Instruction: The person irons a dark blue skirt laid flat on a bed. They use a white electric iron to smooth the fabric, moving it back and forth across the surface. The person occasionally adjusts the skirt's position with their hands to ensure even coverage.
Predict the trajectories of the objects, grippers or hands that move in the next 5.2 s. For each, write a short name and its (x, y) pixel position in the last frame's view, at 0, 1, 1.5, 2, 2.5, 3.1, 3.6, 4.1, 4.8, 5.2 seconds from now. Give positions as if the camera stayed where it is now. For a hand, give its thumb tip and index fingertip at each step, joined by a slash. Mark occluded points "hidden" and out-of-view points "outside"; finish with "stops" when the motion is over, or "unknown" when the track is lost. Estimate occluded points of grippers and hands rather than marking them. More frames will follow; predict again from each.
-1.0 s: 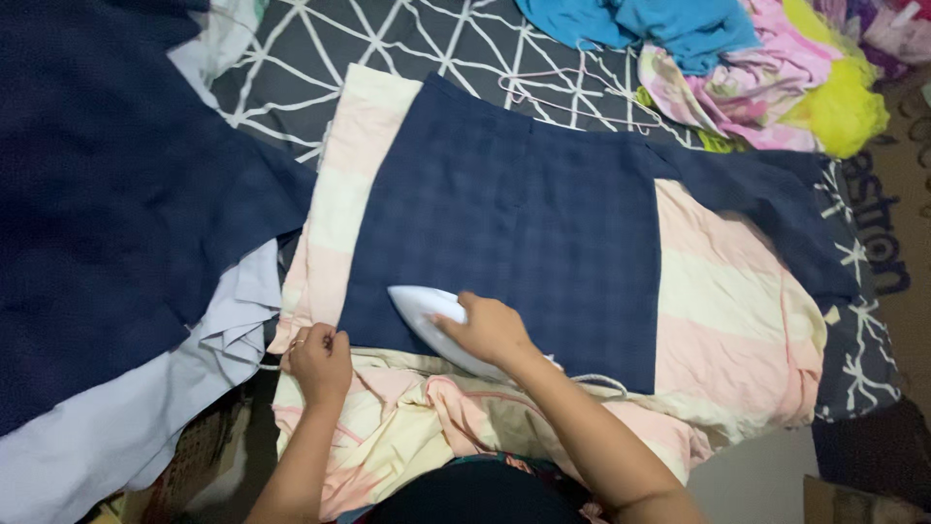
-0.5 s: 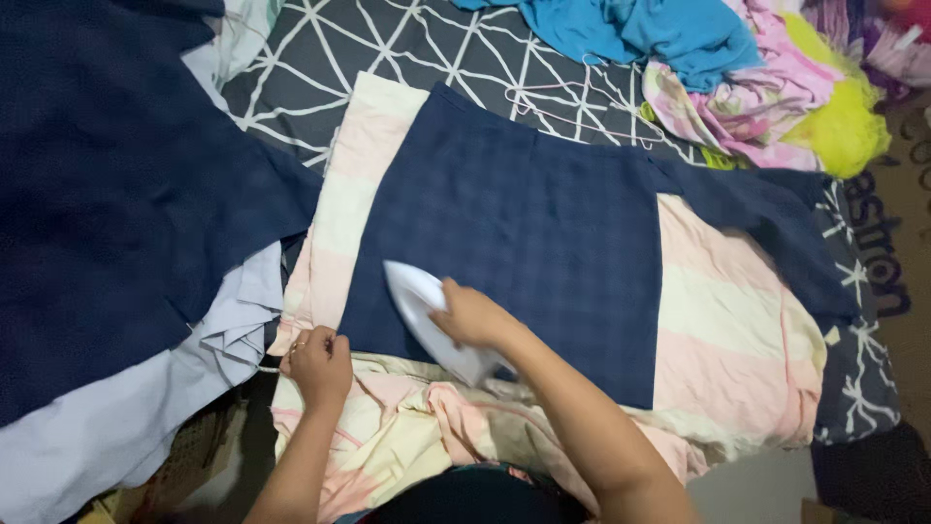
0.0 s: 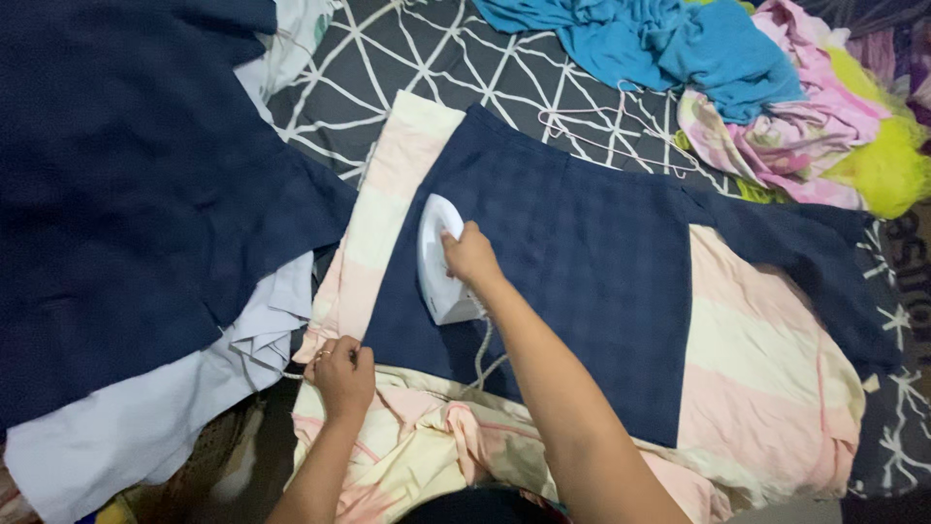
white electric iron: (444, 262) (464, 308) (470, 249) (493, 249) (529, 312) (572, 326) (566, 242) (602, 287) (631, 319) (646, 257)
left hand: (363, 351)/(360, 355) (408, 315)/(404, 283) (409, 304)/(399, 269) (407, 305)/(396, 270) (444, 292)/(436, 260) (481, 293)/(472, 256) stops
right hand: (443, 237)/(462, 241) (462, 280)/(480, 288) (461, 214)/(481, 217) (496, 227)/(517, 229) (527, 288)/(545, 287) (573, 297)/(590, 302) (570, 216)/(590, 223) (609, 265)/(629, 271) (639, 294)/(659, 302) (654, 230)/(676, 238)

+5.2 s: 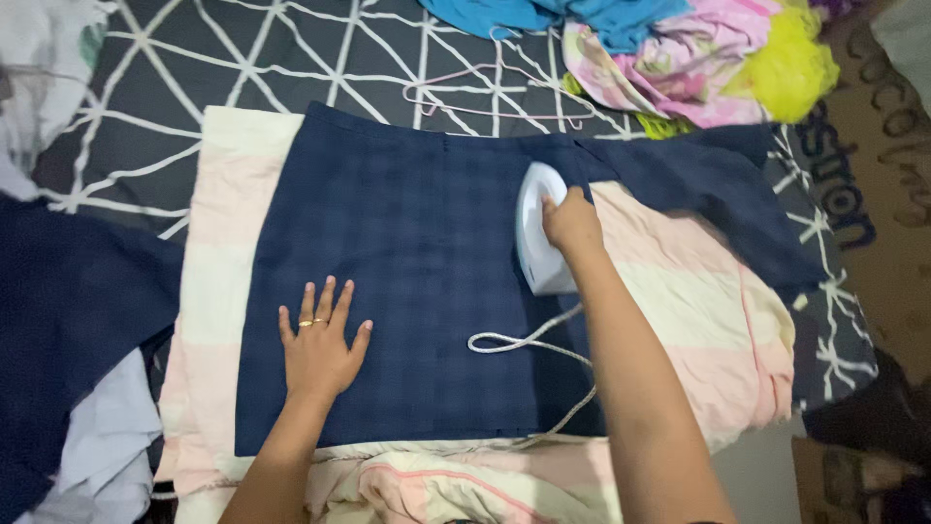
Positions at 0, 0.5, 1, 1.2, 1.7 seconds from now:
white electric iron: (544, 229) (565, 261) (565, 364) (504, 381) (554, 410)
left hand: (367, 325)/(348, 284) (370, 326)/(350, 286) (366, 326)/(346, 287) (358, 331)/(336, 292) (274, 411)/(234, 383)
right hand: (545, 199)/(571, 200) (570, 236)/(595, 243) (561, 370)/(559, 349) (496, 394)/(503, 364) (539, 411)/(548, 392)

